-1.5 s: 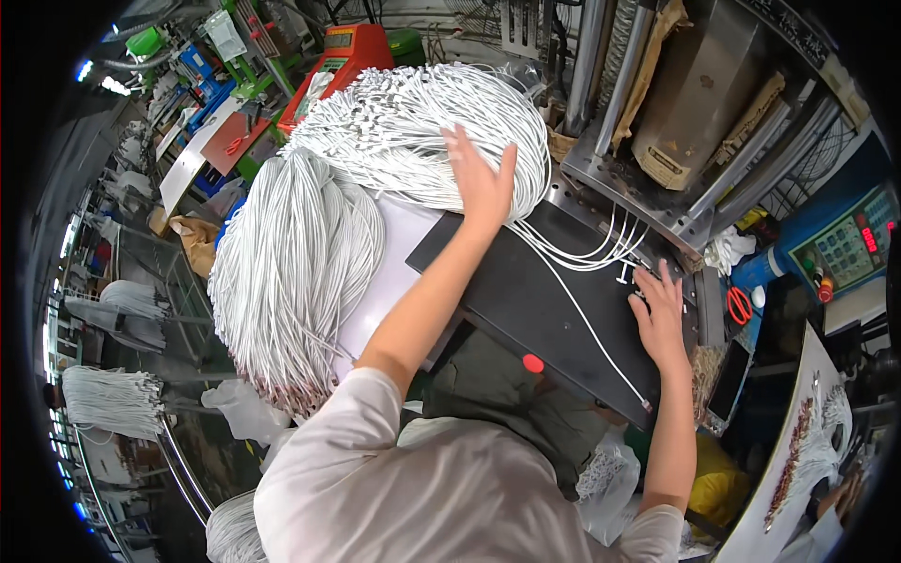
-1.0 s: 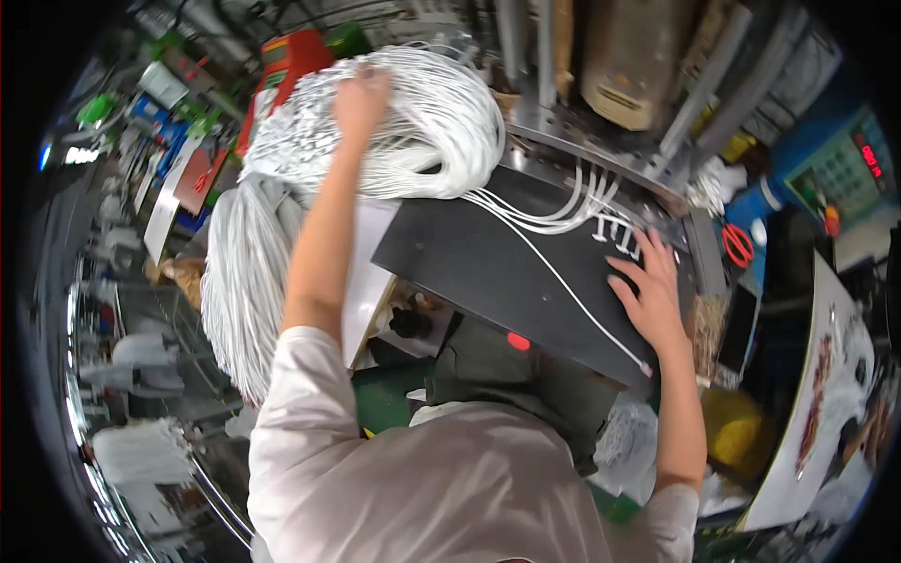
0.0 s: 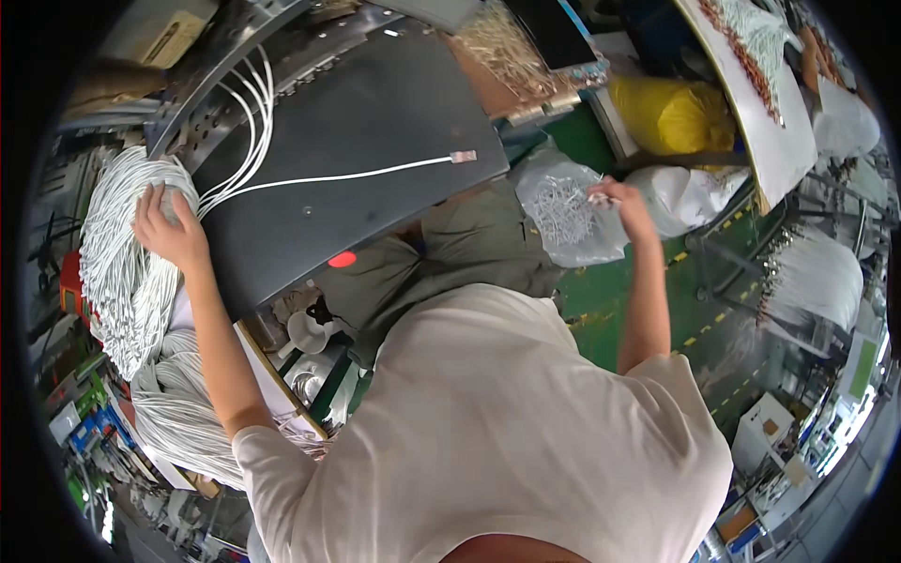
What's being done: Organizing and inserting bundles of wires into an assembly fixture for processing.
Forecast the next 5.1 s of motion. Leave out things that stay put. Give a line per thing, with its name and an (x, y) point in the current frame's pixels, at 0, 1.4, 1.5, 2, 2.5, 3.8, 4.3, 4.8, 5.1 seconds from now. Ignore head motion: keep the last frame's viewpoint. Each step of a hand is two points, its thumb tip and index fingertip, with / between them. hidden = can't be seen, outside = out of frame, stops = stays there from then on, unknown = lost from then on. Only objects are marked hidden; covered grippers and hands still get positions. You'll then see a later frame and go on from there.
long bundle of white cables with copper plugs: (169, 422) (219, 429) (213, 428) (242, 549) hidden (81, 361) (259, 239) (265, 190) (279, 202)
left hand: (186, 186)/(171, 174) (135, 408)/(154, 413) (137, 409)/(153, 415) outside unknown
right hand: (601, 189)/(590, 198) (376, 180)/(365, 172) (383, 185)/(375, 178) (317, 212)/(311, 215) outside (230, 447)/(200, 394) (381, 201)/(364, 182) (347, 88)/(374, 92) (355, 102)/(373, 91)

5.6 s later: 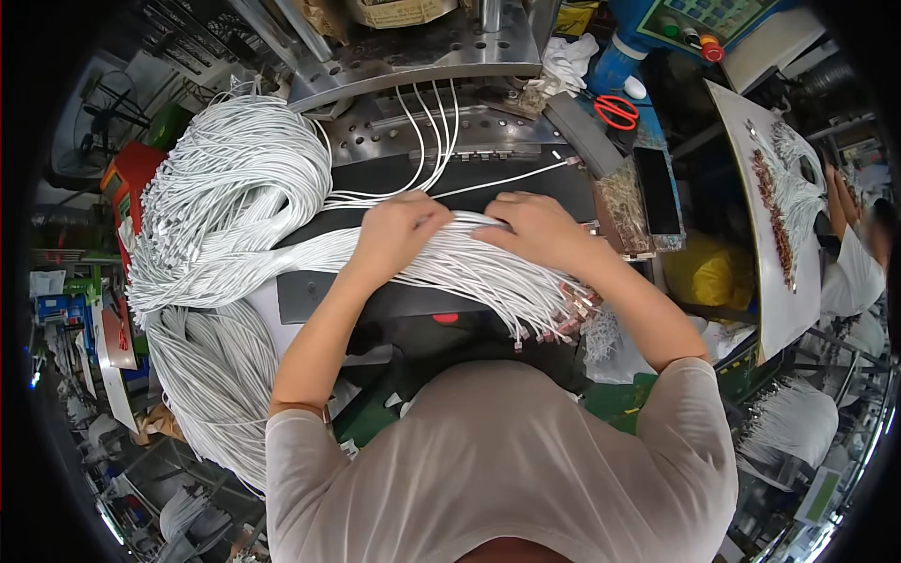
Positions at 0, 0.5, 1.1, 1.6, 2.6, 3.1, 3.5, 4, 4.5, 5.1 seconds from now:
metal connector fixture bar: (496, 155) (496, 155) (496, 155) (496, 155) (466, 150) (489, 153) (487, 154) (503, 158) (507, 164) (495, 174)
set of four white cables: (472, 217) (473, 214) (476, 194) (492, 180) (464, 215) (473, 230) (470, 228) (473, 228) (479, 225) (482, 236)
left hand: (440, 217)/(435, 210) (450, 225)/(437, 215) (442, 201)/(432, 191) (466, 195)/(457, 183) (475, 161)/(485, 165) (505, 185)/(503, 195) (491, 186)/(490, 195) (486, 186)/(483, 197) (472, 175)/(474, 188) (456, 159)/(439, 173)
right hand: (491, 229)/(502, 221) (527, 206)/(530, 198) (538, 199)/(543, 186) (533, 186)/(530, 173) (503, 171)/(502, 148) (511, 162)/(498, 159) (513, 167)/(503, 160) (507, 174)/(510, 163) (506, 186)/(507, 167) (510, 165)/(516, 154)

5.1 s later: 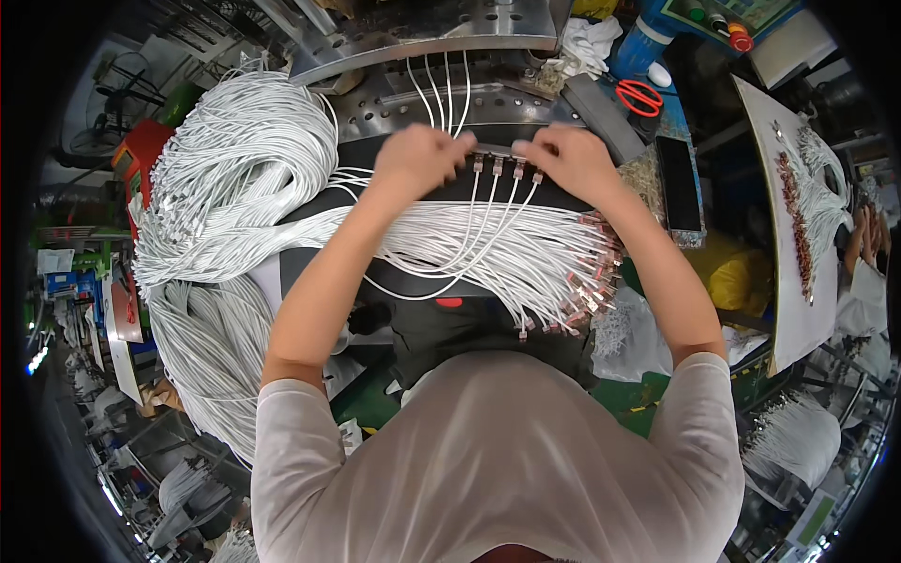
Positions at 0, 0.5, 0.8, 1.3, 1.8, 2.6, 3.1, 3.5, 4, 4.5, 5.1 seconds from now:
metal connector fixture bar: (507, 153) (497, 155) (497, 155) (497, 155) (471, 138) hidden hidden hidden hidden hidden hidden
metal connector fixture bar: hidden hidden hidden (458, 104) (483, 108) stops
set of four white cables: (445, 113) (400, 111) (306, 97) hidden hidden hidden hidden hidden hidden hidden hidden
set of four white cables: (490, 218) (486, 226) (486, 226) (486, 226) (475, 188) (421, 137) (439, 136) (432, 129) stops
left hand: (468, 138)/(451, 152) (431, 84)/(445, 95) (356, 92)/(377, 90) (334, 206)/(334, 211) (481, 194)/(474, 185) (440, 70)/(436, 63) (431, 69)/(421, 48) (424, 152)/(423, 144) (353, 303)/(373, 300) stops
right hand: (525, 146)/(532, 136) (474, 22)/(476, 24) (482, 15)/(489, 9) (508, 108)/(510, 88) (538, 143)/(529, 122) (470, 47)/(475, 32) (453, 68)/(465, 47) (552, 97)/(548, 86) (642, 247)/(631, 237) (445, 77)/(452, 69) (671, 275)/(662, 274)

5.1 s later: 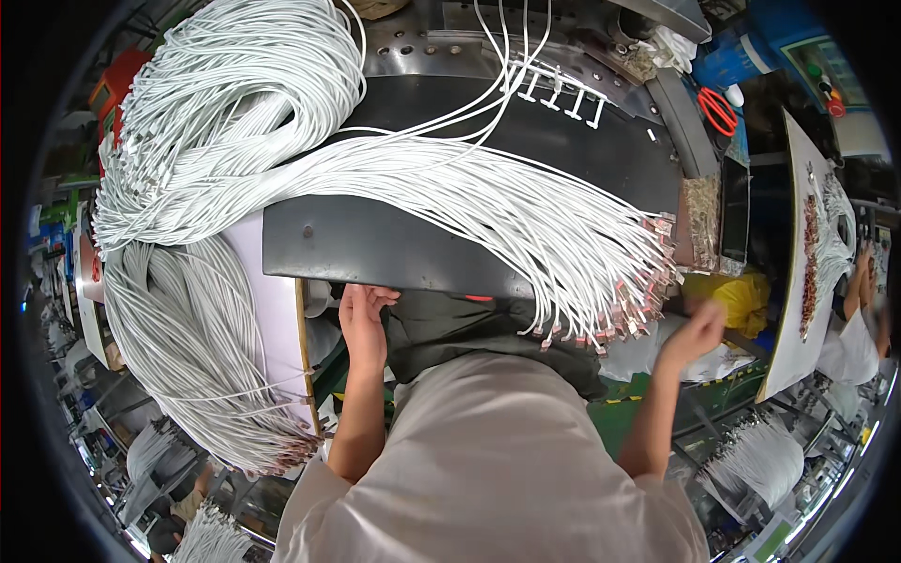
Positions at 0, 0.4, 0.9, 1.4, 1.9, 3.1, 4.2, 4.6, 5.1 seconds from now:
white plastic molding runner: (556, 94) (556, 94) (556, 94) (556, 94) (609, 177) hidden hidden hidden hidden
set of four white cables: hidden hidden hidden hidden hidden (540, 102) (544, 263) (551, 207) (521, 150)
left hand: (355, 279)/(377, 280) (359, 277)/(372, 282) (369, 278)/(383, 282) (430, 303)/(445, 309) (472, 186)/(485, 140) (476, 140)/(472, 135) (570, 233)/(571, 263) (595, 174)/(600, 188) (556, 93)/(565, 102)
right hand: (709, 300)/(698, 296) (610, 327)/(607, 312) (596, 299)/(588, 294) (699, 290)/(677, 303) (660, 226)/(640, 211) (592, 174)/(598, 103) (588, 193)/(579, 165) (614, 129)/(594, 116) (581, 107)/(584, 80)

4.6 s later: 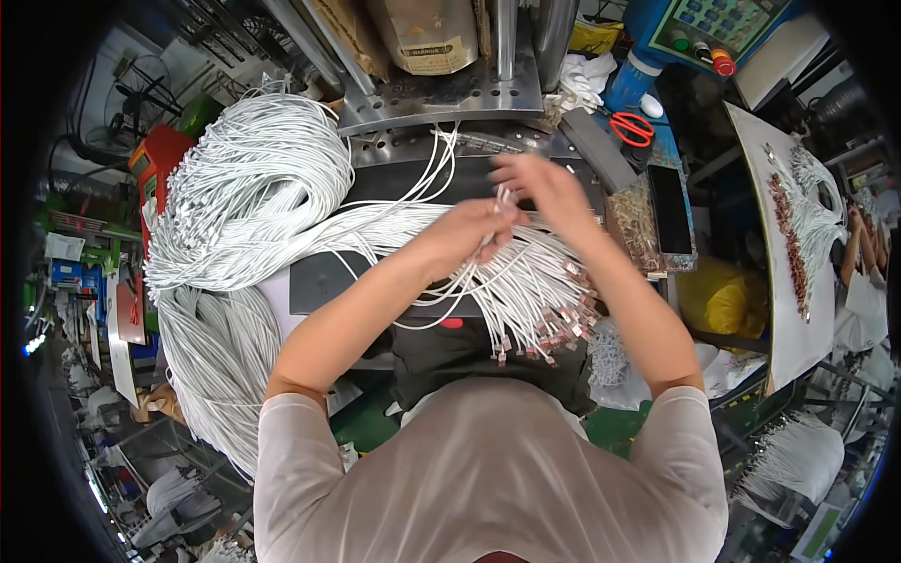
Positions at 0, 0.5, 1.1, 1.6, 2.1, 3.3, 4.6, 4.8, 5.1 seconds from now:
metal connector fixture bar: hidden hidden hidden hidden hidden hidden (459, 139) (495, 134) (495, 134)
metal connector fixture bar: (496, 144) (487, 144) (497, 148) (502, 149) (517, 157) (507, 175) (493, 177) (496, 177) (457, 101)
set of four white cables: (486, 242) (469, 206) (479, 216) (481, 213) (490, 217) (493, 238) (497, 232) (500, 227) (458, 164)
left hand: (512, 210)/(524, 221) (485, 158)/(497, 163) (513, 186)/(510, 192) (505, 183)/(503, 190) (498, 174)/(498, 185) (479, 178)/(462, 177) (405, 205)/(402, 197) (508, 250)/(501, 241) (488, 206)/(474, 208)
right hand: (519, 174)/(510, 168) (512, 163)/(509, 141) (529, 156)/(513, 161) (527, 169)/(518, 162) (525, 172)/(528, 161) (524, 170)/(528, 159) (520, 138)/(517, 121) (547, 184)/(542, 170) (505, 106)/(509, 92)

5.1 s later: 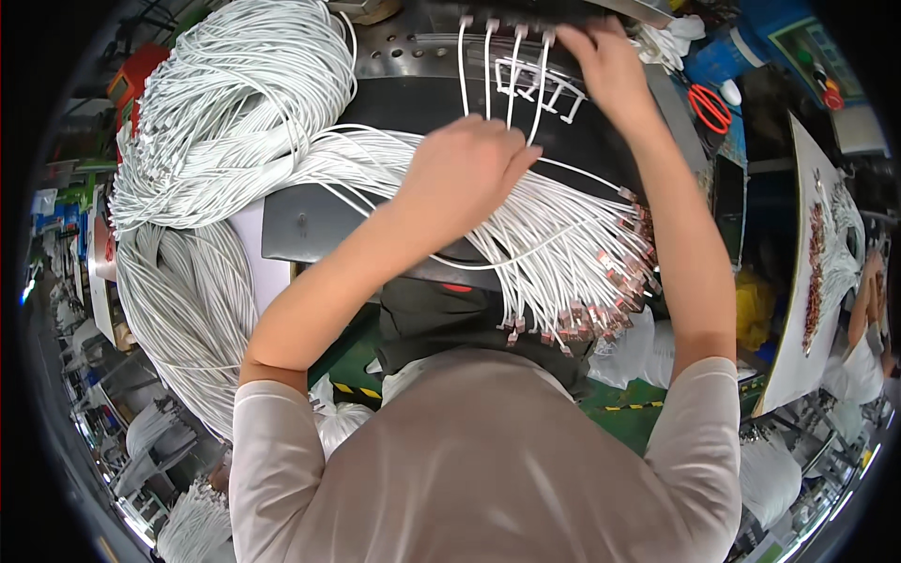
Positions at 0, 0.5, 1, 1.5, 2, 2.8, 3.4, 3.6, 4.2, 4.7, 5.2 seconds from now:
white plastic molding runner: (539, 90) (539, 90) (539, 90) (539, 90) (539, 90) (539, 90) (588, 154) (682, 337) hidden hidden hidden
set of four white cables: (501, 91) (470, 86) (484, 81) stops
small bunch of white cables: hidden hidden hidden hidden hidden hidden hidden hidden (537, 130) (508, 133) (551, 127)
left hand: (534, 155)/(513, 152) (508, 16)/(501, 14) (474, 18)/outside (404, 256)/(416, 276) (354, 265)/(367, 270) (382, 275)/(405, 288) (479, 186)/(484, 137) (410, 130)/(404, 115) (454, 138)/(438, 138) (431, 128)/(426, 132) (520, 127)/(487, 151)
right hand: (569, 36)/(576, 22) outside (516, 26)/(532, 1) (718, 217)/(707, 208) (580, 329)/(583, 312) (620, 316)/(616, 315) (608, 181)/(597, 165) (695, 327)/(676, 329) (670, 303)/(685, 293) (565, 154)/(564, 114) (590, 171)/(591, 154)

